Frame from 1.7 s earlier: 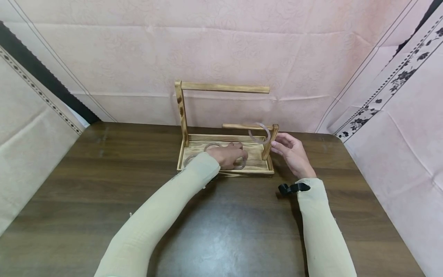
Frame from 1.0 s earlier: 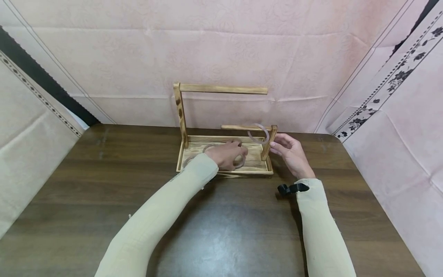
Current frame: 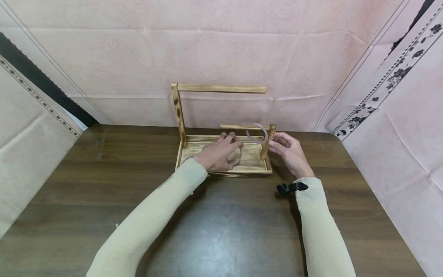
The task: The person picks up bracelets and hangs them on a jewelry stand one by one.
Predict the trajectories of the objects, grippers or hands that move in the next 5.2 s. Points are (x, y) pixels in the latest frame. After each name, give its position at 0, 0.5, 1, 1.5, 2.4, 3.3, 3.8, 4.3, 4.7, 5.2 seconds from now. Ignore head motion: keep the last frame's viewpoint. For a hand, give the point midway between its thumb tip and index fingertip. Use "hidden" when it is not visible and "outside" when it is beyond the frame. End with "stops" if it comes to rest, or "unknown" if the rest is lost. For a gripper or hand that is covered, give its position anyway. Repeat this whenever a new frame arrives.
translucent pink bangle: (232, 155) (230, 154) (232, 154) (230, 155) (225, 153) (220, 143) (220, 138) (223, 135) (226, 134) (228, 133)
left hand: (237, 156) (236, 154) (237, 157) (236, 157) (230, 154) (223, 146) (222, 141) (226, 137) (228, 136) (230, 135)

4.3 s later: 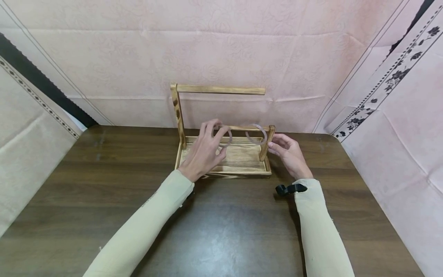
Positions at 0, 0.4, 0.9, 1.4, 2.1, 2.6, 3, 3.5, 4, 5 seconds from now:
translucent pink bangle: (222, 136) (225, 135) (227, 134) (230, 135) (235, 136) (238, 136) stops
left hand: (225, 138) (227, 137) (229, 136) (231, 137) (236, 137) (240, 137) (242, 137) (243, 137) (239, 138) (191, 125)

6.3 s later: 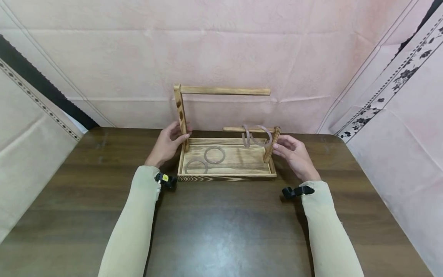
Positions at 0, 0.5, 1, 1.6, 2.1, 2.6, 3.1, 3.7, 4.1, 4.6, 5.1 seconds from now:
right hand: (272, 142) (273, 142) (271, 140) (276, 142) (271, 156) (258, 163) (242, 166) (236, 166) (233, 166) (228, 166) (222, 165)

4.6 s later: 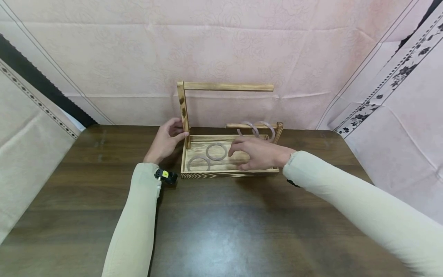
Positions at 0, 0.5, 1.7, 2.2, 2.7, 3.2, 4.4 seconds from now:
right hand: (231, 163) (225, 162) (214, 160) (210, 160) (210, 158) (208, 159) (210, 162)

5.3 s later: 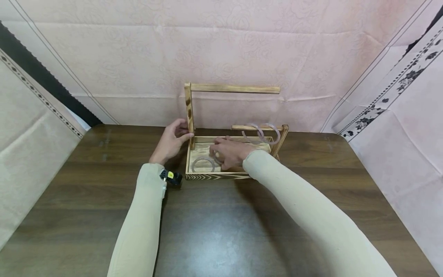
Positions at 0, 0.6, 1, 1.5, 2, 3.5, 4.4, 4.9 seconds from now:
translucent pink bangle: (219, 155) (220, 156) (220, 156) (222, 156) (223, 158) (223, 159) (229, 155) (233, 153)
right hand: (215, 163) (216, 163) (216, 163) (216, 163) (216, 165) (215, 168) (222, 161) (225, 159)

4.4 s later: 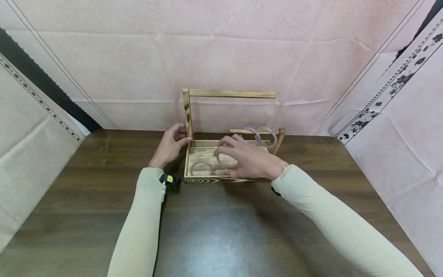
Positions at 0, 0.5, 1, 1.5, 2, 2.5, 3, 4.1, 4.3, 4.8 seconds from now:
translucent pink bangle: (227, 158) (231, 156) (236, 152) (242, 146) (248, 141) (252, 137) (255, 132) (262, 123) (265, 122) (270, 118)
right hand: (220, 164) (223, 161) (228, 157) (234, 152) (240, 146) (245, 140) (248, 136) (254, 126) (256, 124) (260, 120)

